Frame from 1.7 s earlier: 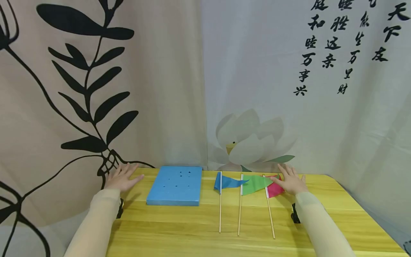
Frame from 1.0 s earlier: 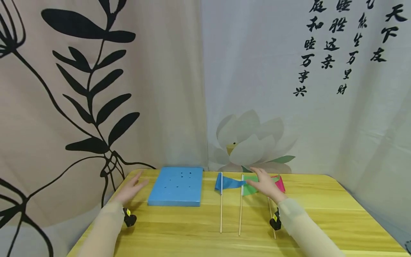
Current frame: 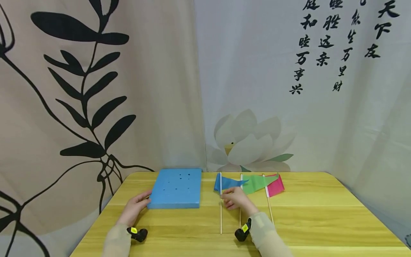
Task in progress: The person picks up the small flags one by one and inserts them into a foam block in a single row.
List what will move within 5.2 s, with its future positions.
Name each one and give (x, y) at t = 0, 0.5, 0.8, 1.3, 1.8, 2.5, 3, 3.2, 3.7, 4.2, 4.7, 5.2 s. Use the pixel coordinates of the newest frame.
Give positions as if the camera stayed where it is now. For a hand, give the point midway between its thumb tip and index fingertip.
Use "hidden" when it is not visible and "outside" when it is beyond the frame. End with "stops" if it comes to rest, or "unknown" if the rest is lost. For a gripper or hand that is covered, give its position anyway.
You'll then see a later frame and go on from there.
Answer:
blue flag on a wooden stick: (223, 185) (223, 185) (224, 184) (218, 185) (218, 185) (220, 179) (223, 162) (228, 153) (248, 153) (253, 154) (255, 148) (246, 142)
right hand: (217, 195) (217, 201) (218, 203) (221, 202) (222, 201) (220, 194) (224, 180) (225, 173) (233, 167) (234, 166) (230, 165) (218, 155)

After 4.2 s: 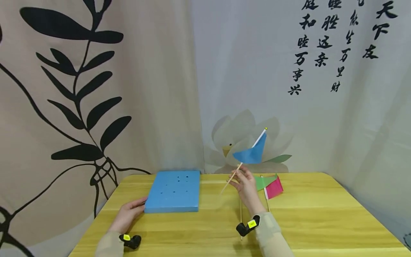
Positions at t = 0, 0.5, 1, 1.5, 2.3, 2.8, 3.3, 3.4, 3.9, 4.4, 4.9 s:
blue flag on a wooden stick: (252, 155) (254, 149) (244, 143) (225, 138) (203, 143) (197, 145) (195, 146) (195, 146) (187, 147) (180, 145) (175, 151)
right hand: (233, 168) (229, 167) (216, 156) (200, 153) (180, 159) (174, 162) (172, 163) (172, 163) (167, 165) (162, 166) (160, 170)

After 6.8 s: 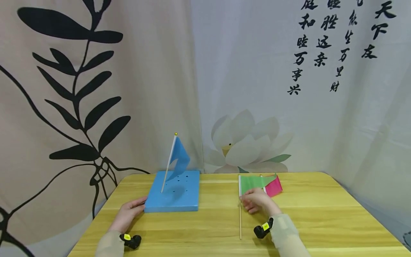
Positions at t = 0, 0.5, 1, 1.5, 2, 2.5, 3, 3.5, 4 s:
green flag on a wooden stick: (247, 185) (247, 185) (239, 185) (239, 184) (239, 184) (236, 176) (237, 157) (247, 137) (244, 133)
right hand: (237, 198) (237, 206) (239, 207) (235, 199) (235, 197) (236, 188) (238, 173) (235, 156) (223, 151)

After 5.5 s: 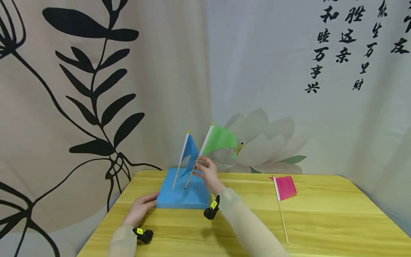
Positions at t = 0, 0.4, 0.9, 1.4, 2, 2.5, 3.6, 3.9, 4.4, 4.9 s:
green flag on a wooden stick: (215, 143) (210, 144) (206, 150) stops
right hand: (192, 162) (190, 162) (188, 166) (192, 168) (236, 167) (273, 184) (277, 209) (276, 210) (279, 208) (275, 204)

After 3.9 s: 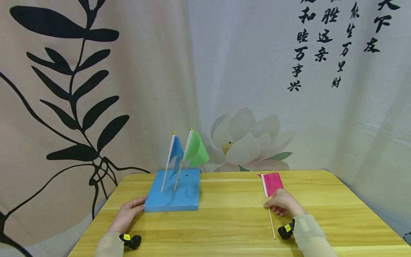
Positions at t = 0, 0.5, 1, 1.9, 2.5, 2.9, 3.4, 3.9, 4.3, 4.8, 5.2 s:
pink flag on a wooden stick: (271, 186) (266, 183) (264, 183) (260, 180) (248, 161) (249, 149) (246, 139) (238, 133) (225, 135) (212, 136) (211, 135)
right hand: (264, 207) (267, 205) (263, 201) (260, 195) (255, 178) (249, 169) (238, 161) (223, 157) (207, 159) (194, 163) (191, 161)

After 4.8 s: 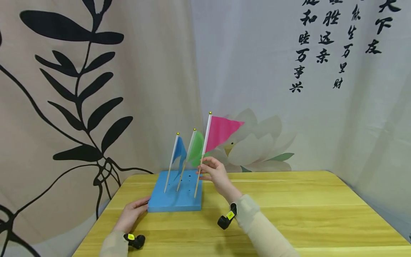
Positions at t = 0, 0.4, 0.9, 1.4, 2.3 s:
pink flag on a wooden stick: (215, 137) (213, 135) (210, 145) (209, 145) (206, 148)

